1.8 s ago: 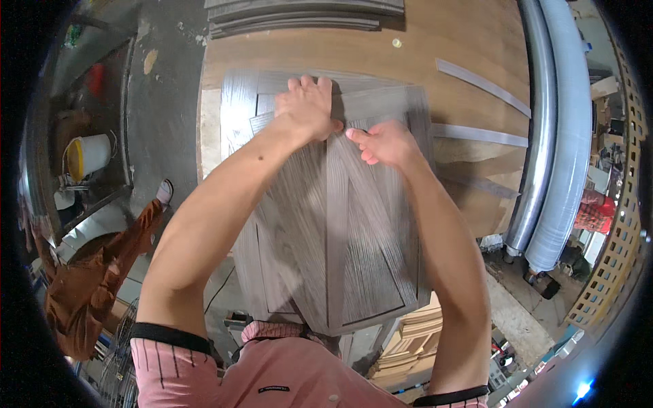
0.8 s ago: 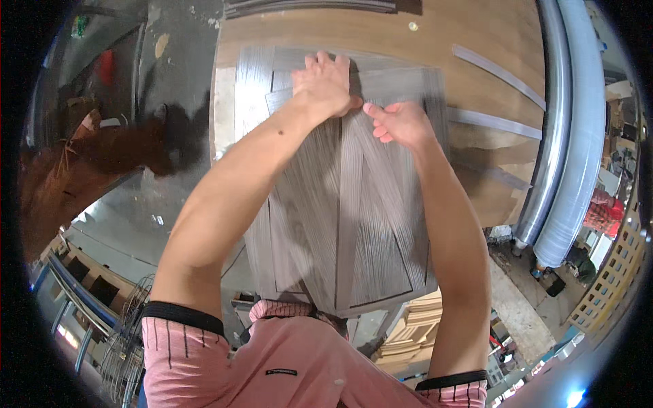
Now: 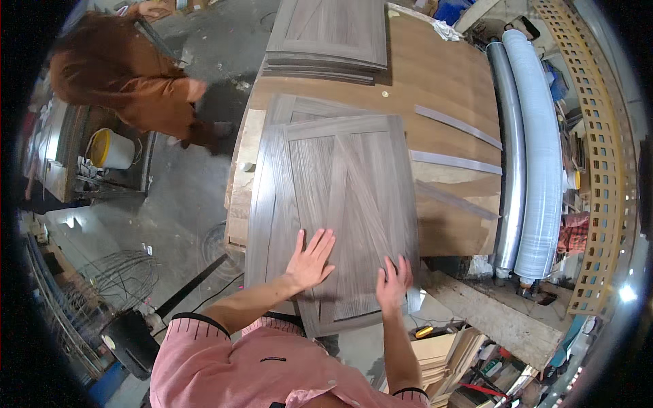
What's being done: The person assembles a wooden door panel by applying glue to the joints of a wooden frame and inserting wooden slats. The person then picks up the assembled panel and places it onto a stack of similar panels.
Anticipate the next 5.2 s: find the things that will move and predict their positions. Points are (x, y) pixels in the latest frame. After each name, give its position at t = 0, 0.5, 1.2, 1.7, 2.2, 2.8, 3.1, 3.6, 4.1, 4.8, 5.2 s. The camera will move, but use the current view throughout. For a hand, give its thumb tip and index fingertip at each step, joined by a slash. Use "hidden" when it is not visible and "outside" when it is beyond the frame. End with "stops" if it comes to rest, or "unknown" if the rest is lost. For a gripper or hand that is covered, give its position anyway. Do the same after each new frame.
grey wooden door panel with diagonal slats: (349, 209) (349, 217) (356, 229) (415, 200) (492, 239) (434, 259) (353, 253) (331, 248) (332, 240) stops
left hand: (334, 268)/(332, 237) (321, 310)/(291, 291) (331, 318)/(317, 306) (327, 339)/(303, 321) (333, 361)/(311, 348) (312, 327)/(292, 304) (287, 281)/(273, 269) (280, 275)/(264, 254) unknown
right hand: (380, 272)/(389, 258) (396, 294)/(414, 277) (421, 251)/(422, 250) (440, 282)/(430, 275) (453, 310)/(445, 295) (447, 323)/(438, 314) (402, 296)/(394, 303) (384, 269)/(401, 262) (294, 194)/(304, 169) (290, 216)/(302, 189) (283, 213)/(301, 184)

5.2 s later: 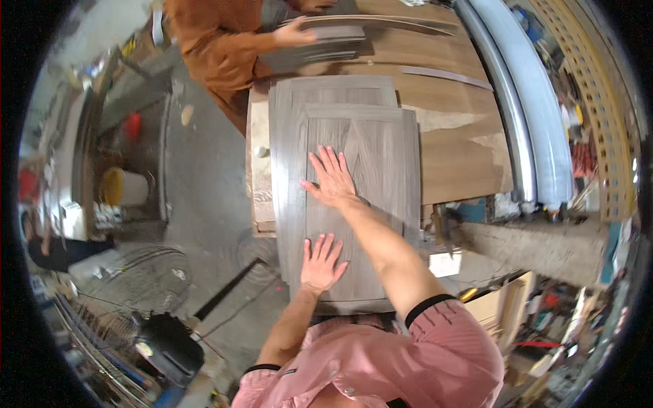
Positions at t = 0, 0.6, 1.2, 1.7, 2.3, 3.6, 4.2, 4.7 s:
grey wooden door panel with diagonal slats: (357, 199) (351, 203) (366, 180) (395, 73) (358, 106) (346, 183) (345, 195) (343, 201)
left hand: (346, 266)/(342, 245) (308, 289)/(290, 283) (321, 284)/(305, 269) (254, 174)/(256, 156) (249, 189)/(253, 173) (285, 242)/(280, 239) (308, 280)/(281, 267) (314, 291)/(290, 281)
right hand: (304, 183)/(315, 154) (397, 283)/(415, 270) (430, 254)/(427, 265) (488, 177)/(483, 159) (467, 181)/(459, 164) (416, 223)/(415, 225) (403, 257)/(421, 243) (396, 277)/(409, 263)

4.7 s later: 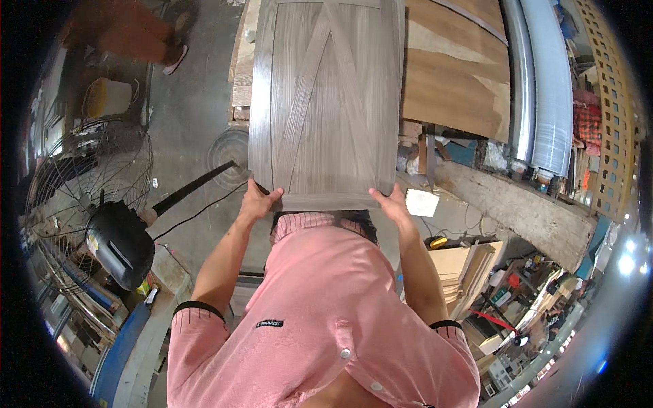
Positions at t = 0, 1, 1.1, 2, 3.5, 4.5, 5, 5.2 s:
grey wooden door panel with diagonal slats: (329, 102) (335, 102) (337, 99) (347, 94) stops
small white glue bottle: (250, 36) (250, 36) (250, 36) (250, 36) (250, 36) (271, 158) (301, 167) (297, 163)
left hand: (281, 190)/(258, 178) (303, 111)/(291, 88) (306, 116)/(298, 92) (313, 131)/(305, 104) (289, 95)/(279, 81) (271, 170)/(259, 154) (284, 197)/(266, 184) (287, 196)/(268, 184)
right hand: (372, 190)/(387, 180) (373, 103)/(386, 90) (361, 79)/(371, 68) (341, 16)/outside (343, 52)/(359, 40) (273, 164)/(268, 149) (304, 168)/(298, 158) (298, 166)/(292, 157)

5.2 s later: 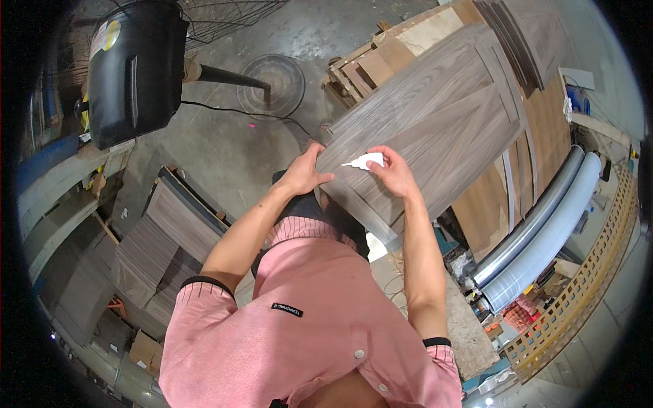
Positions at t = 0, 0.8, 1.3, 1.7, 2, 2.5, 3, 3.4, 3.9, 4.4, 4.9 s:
grey wooden door panel with diagonal slats: (423, 138) (423, 138) (423, 138) (423, 138) (423, 138) (423, 138) (422, 133) (424, 135) (408, 127) (402, 119) (397, 114)
small white glue bottle: (367, 161) (359, 156) (354, 159) (352, 159) (363, 159) (372, 163) (381, 168) (412, 167) (459, 203) (449, 185) (449, 182)
left hand: (333, 177)/(322, 151) (333, 182)/(324, 158) (333, 181)/(323, 157) (334, 181)/(323, 157) (331, 183)/(323, 158) (331, 184)/(321, 155) (341, 174)/(323, 149) (340, 173)/(322, 150) (333, 167)/(319, 141) stops
right hand: (367, 165)/(368, 153) (359, 161)/(360, 148) (356, 160)/(353, 148) (358, 161)/(353, 150) (366, 162)/(364, 151) (375, 166)/(375, 157) (384, 174)/(387, 165) (419, 175)/(422, 168) (457, 201)/(465, 197) (448, 184)/(455, 183) (447, 186)/(456, 188)

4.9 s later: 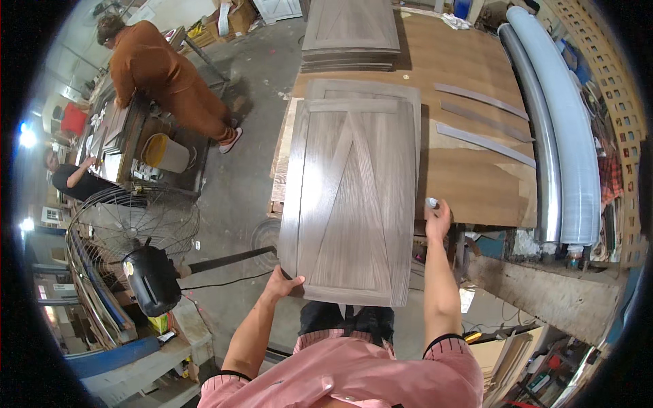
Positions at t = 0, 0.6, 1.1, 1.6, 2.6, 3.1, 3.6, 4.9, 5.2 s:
grey wooden door panel with diagonal slats: (347, 199) (360, 200) (357, 195) (339, 231) (315, 261) (272, 299) (251, 325) (191, 358) (220, 389)
left hand: (305, 278)/(292, 267) (315, 286)/(302, 270) (291, 272)/(289, 266) (287, 289)/(288, 289) (264, 397)/(251, 392) outside outside outside/(225, 403) outside
right hand: (431, 209)/(442, 201) (422, 242)/(428, 242) (419, 253)/(425, 251) (404, 260)/(409, 258) (379, 290)/(367, 279) (332, 312)/(327, 290) (306, 343)/(300, 314) (267, 374)/(266, 360) (221, 370)/(218, 354)

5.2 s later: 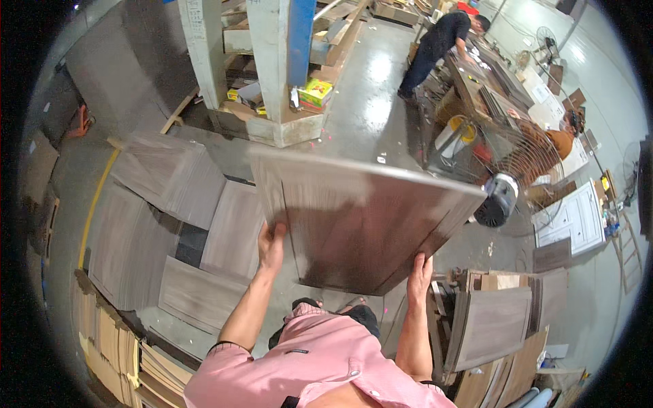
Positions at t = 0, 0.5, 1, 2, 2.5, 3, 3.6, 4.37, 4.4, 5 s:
grey wooden door panel with diagonal slats: (357, 224) (334, 193) (310, 130) (321, 119) (305, 123) (270, 142) (195, 173) (164, 179) (166, 173) (164, 167)
left hand: (282, 223)/(281, 215) (283, 201)/(271, 197) (276, 143)/(269, 147) (295, 126)/(284, 127) (254, 117)/(252, 132) (233, 178)/(239, 193) (188, 226)/(204, 236) (179, 219)/(182, 228) (187, 223)/(187, 234) (185, 208)/(196, 214)
right hand: (424, 253)/(423, 244) (413, 181)/(401, 181) (393, 117)/(386, 115) (417, 92)/(413, 96) (362, 145)/(354, 150) (329, 124)/(327, 140) (253, 160)/(259, 158) (221, 150)/(223, 148) (226, 156)/(228, 153) (321, 201)/(325, 205)

